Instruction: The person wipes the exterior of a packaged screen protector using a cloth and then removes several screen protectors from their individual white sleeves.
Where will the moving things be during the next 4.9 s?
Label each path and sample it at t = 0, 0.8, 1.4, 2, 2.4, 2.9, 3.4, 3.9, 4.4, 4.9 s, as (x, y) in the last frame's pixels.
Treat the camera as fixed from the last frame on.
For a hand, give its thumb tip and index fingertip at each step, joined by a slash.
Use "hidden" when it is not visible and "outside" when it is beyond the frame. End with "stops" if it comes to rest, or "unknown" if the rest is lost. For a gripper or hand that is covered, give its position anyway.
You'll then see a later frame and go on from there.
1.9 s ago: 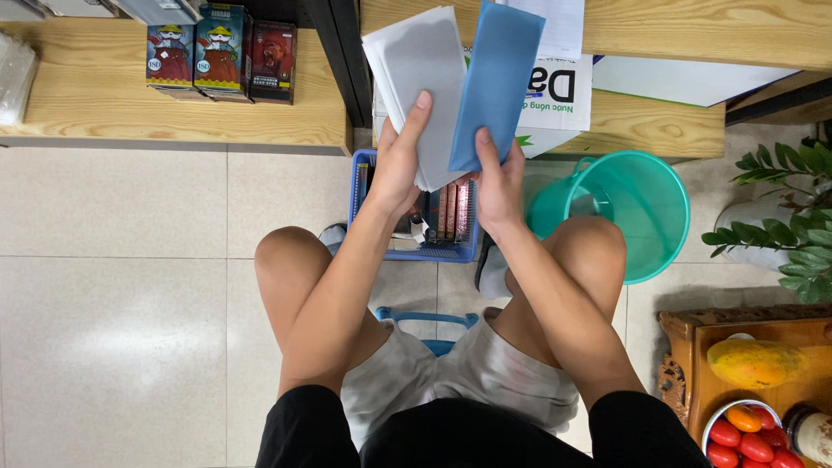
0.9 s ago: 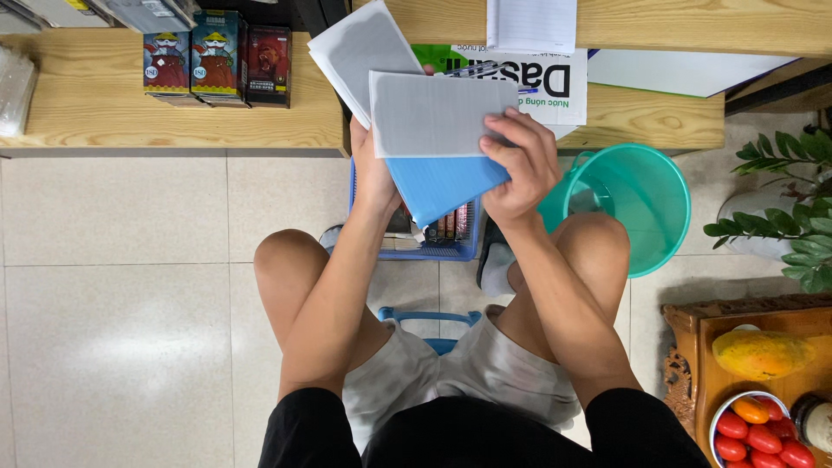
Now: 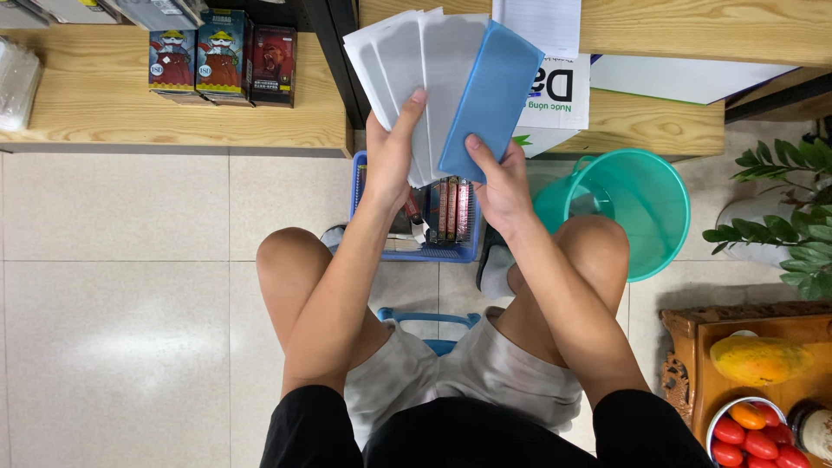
stack of blue and white sleeved screen protectors: (446, 95) (444, 91) (446, 83) (444, 78) (450, 80) (455, 80) (430, 120) (438, 128) (437, 133) (439, 127)
left hand: (425, 94)/(427, 86) (405, 83)/(395, 79) (405, 68)/(403, 82) (362, 66)/(392, 76) (425, 81)/(417, 94) (426, 94)/(406, 88) (488, 138)/(417, 89) (487, 150)/(412, 69) (495, 168)/(412, 61) (486, 152)/(410, 62)
right hand: (469, 140)/(467, 126) (475, 136)/(475, 131) (481, 130)/(484, 129) (482, 131)/(484, 125) (481, 131)/(484, 124) (486, 132)/(486, 130) (445, 163)/(459, 135) (504, 122)/(468, 115) (463, 127)/(431, 135) (466, 129)/(433, 150)

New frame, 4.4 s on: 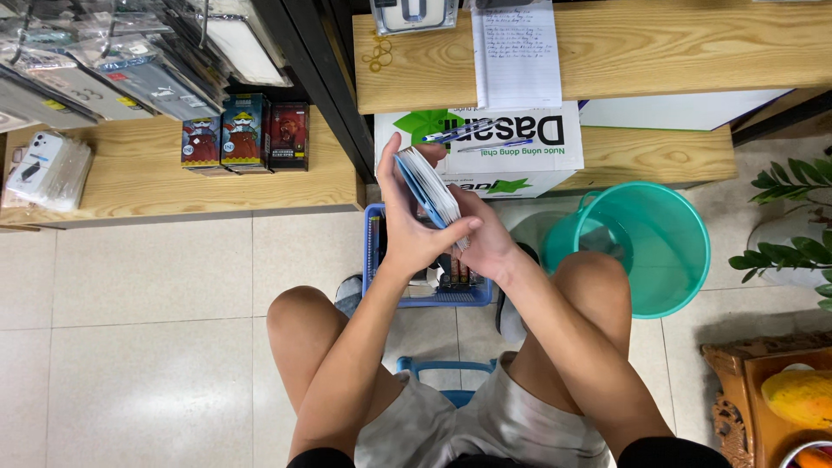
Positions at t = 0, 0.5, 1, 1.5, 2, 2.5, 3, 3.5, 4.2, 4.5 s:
stack of blue and white sleeved screen protectors: (430, 191) (429, 186) (407, 186) (406, 199) (413, 233) (442, 253) (460, 250) hidden hidden hidden
left hand: (483, 222)/(397, 134) (475, 206)/(396, 134) (446, 187)/(370, 130) (427, 179)/(384, 137) (440, 203)/(408, 163) (408, 212)/(362, 176) (417, 212)/(385, 181) (434, 209)/(408, 180) (445, 215)/(423, 181) (448, 215)/(428, 183)
right hand: (456, 182)/(428, 191) (457, 185)/(429, 206) (438, 206)/(423, 177) (424, 251)/(426, 192) (428, 281)/(426, 226) (438, 273)/(464, 264) (448, 271)/(473, 261) (448, 273)/(475, 261) (449, 276)/(470, 266) (450, 276)/(472, 267)

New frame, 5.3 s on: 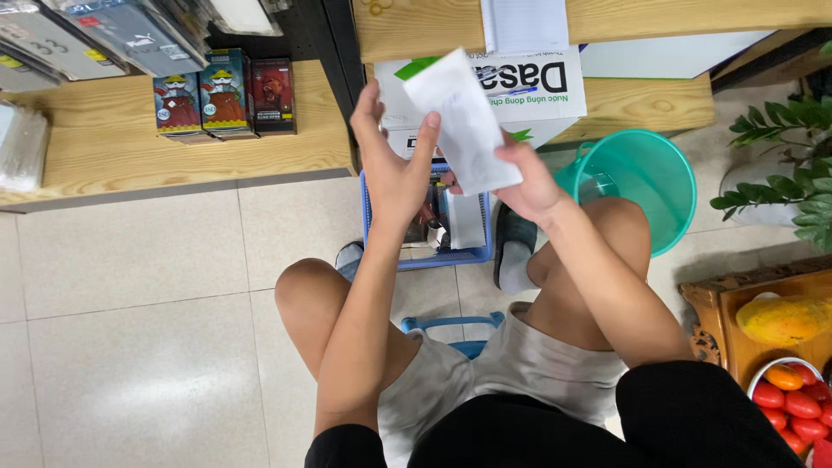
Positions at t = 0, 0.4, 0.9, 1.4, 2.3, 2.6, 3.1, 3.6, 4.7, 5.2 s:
white sleeve with blue handwriting: (463, 122) (420, 120) (442, 112) (480, 151) (501, 175) (493, 176) (494, 192) (485, 203) (516, 201) (528, 180)
black glass screen protector: hidden hidden (429, 45) (495, 90) (520, 114) (504, 124) (544, 101) (545, 114) (545, 105) (573, 91)
left hand: (432, 114)/(369, 82) (422, 107)/(430, 123) (452, 114)/(454, 122) (488, 140)/(486, 156) (518, 159)/(516, 169) (500, 141)/(503, 150) (512, 154)/(514, 158) (511, 157)/(516, 164) (522, 168)/(524, 149) (515, 165)/(517, 152)
right hand: (477, 160)/(450, 144) (430, 184)/(426, 201) (451, 163)/(461, 186) (541, 94)/(519, 88) (534, 99)/(532, 108) (513, 116)/(512, 123) (571, 86)/(560, 95) (575, 85)/(565, 91) (579, 124)/(512, 108) (616, 95)/(534, 86)

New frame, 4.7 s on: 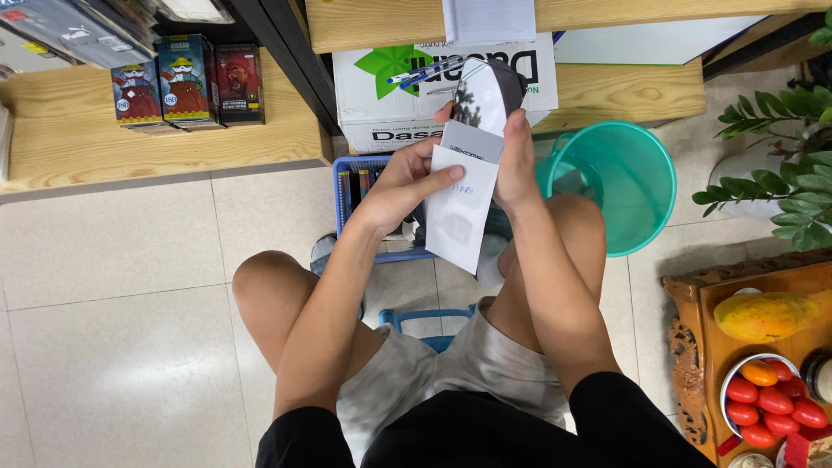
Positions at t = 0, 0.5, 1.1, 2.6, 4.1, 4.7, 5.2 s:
white sleeve with blue handwriting: (460, 205) (472, 183) (474, 183) (391, 83) (391, 86) (388, 81) (417, 109)
black glass screen protector: (486, 104) (513, 90) (522, 86) (434, 146) (434, 148) (429, 143) (442, 107)
left hand: (466, 171)/(471, 149) (459, 167)/(465, 152) (469, 197)/(475, 193) (398, 108)/(405, 138) (399, 113)/(403, 142) (390, 109)/(390, 135) (407, 122)/(421, 91)
right hand: (520, 125)/(455, 106) (555, 96)/(474, 83) (569, 93)/(475, 88) (469, 114)/(405, 136) (467, 125)/(412, 140) (459, 123)/(397, 137) (435, 129)/(454, 95)

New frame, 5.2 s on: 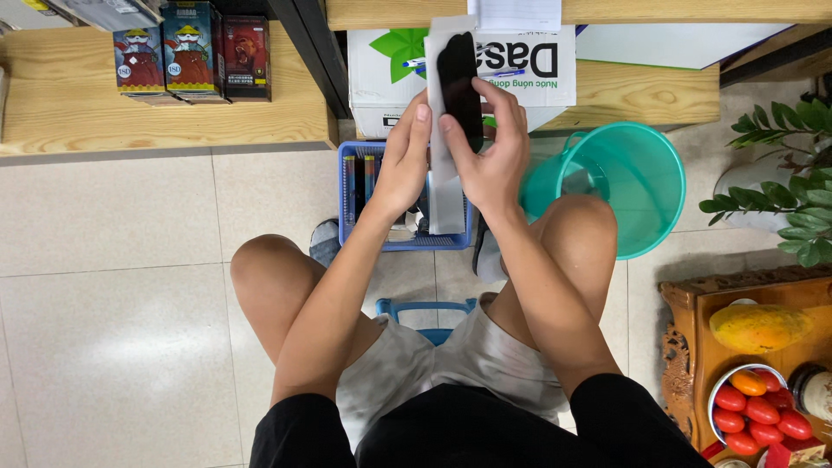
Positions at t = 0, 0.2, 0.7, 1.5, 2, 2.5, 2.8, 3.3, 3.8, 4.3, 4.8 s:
white sleeve with blue handwriting: (435, 94) (411, 78) (383, 74) (386, 74) (393, 79) (417, 118) (392, 103) (371, 95) (364, 114) (389, 133) (423, 188)
black glass screen protector: (462, 94) (447, 98) (430, 100) (431, 100) (440, 104) (491, 100) (481, 124) (454, 144) (443, 154) (535, 100) (535, 100)
left hand: (425, 106)/(440, 75) (430, 108)/(443, 98) (402, 92)/(413, 72) (405, 93)/(417, 83) (419, 98)/(422, 105) (413, 93)/(420, 90) (383, 79)/(388, 77) (352, 71)/(360, 70) (303, 56)/(324, 80) (365, 77)/(376, 92) (460, 152)/(448, 169)
right hand: (453, 116)/(475, 81) (436, 126)/(468, 82) (464, 113)/(462, 88) (460, 116)/(463, 95) (463, 113)/(468, 86) (470, 123)/(485, 83) (482, 120)/(451, 94) (488, 110)/(420, 111) (463, 127)/(413, 133) (574, 80)/(490, 72) (598, 93)/(513, 59)

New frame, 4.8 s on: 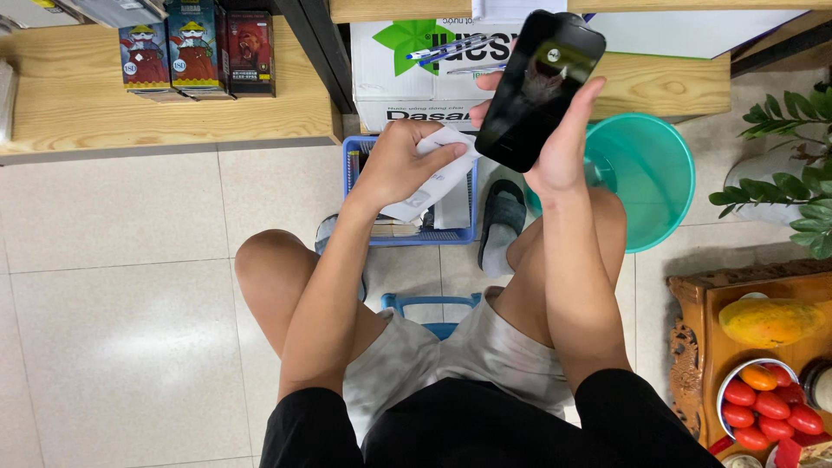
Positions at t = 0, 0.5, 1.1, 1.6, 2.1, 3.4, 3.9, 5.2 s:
white sleeve with blue handwriting: (426, 182) (427, 182) (460, 211) (462, 219) (471, 213) (464, 205) (452, 191) (447, 156)
black glass screen protector: (539, 91) (530, 93) (518, 101) (507, 112) (522, 95) (494, 113) (463, 128) hidden
left hand: (464, 145)/(452, 163) (463, 147)/(456, 157) (491, 177)/(481, 189) (497, 182)/(488, 192) (497, 175)/(492, 186) (486, 151)/(490, 156) (470, 132)/(473, 142) (467, 131)/(468, 123)
right hand: (604, 83)/(517, 50) (584, 80)/(494, 69) (577, 81)/(486, 76) (553, 76)/(474, 93) (575, 74)/(488, 74) (555, 68)/(501, 72) (499, 103)/(475, 113) (482, 103)/(477, 108)

